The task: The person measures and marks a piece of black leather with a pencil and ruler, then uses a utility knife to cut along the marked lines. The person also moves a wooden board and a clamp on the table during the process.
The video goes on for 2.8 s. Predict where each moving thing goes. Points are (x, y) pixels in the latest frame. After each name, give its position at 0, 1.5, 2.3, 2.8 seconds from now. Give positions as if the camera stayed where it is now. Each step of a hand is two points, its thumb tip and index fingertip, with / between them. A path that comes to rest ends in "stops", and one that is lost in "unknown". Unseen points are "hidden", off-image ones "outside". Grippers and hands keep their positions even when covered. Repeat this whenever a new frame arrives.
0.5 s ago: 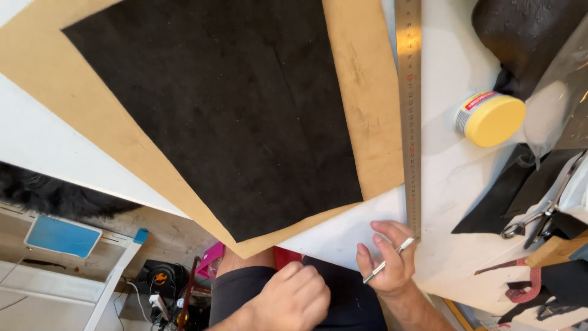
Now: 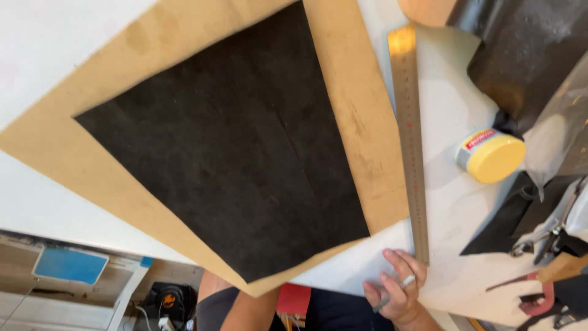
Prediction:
silver craft knife: (394, 293) (400, 297) (383, 271) (378, 263)
left hand: (324, 328)/(323, 329) (280, 270)/(286, 264) (317, 241)/(318, 194) (317, 241)/(316, 190)
right hand: (368, 288)/(384, 279) (375, 288)/(390, 279) (345, 247)/(343, 233) (334, 226)/(338, 223)

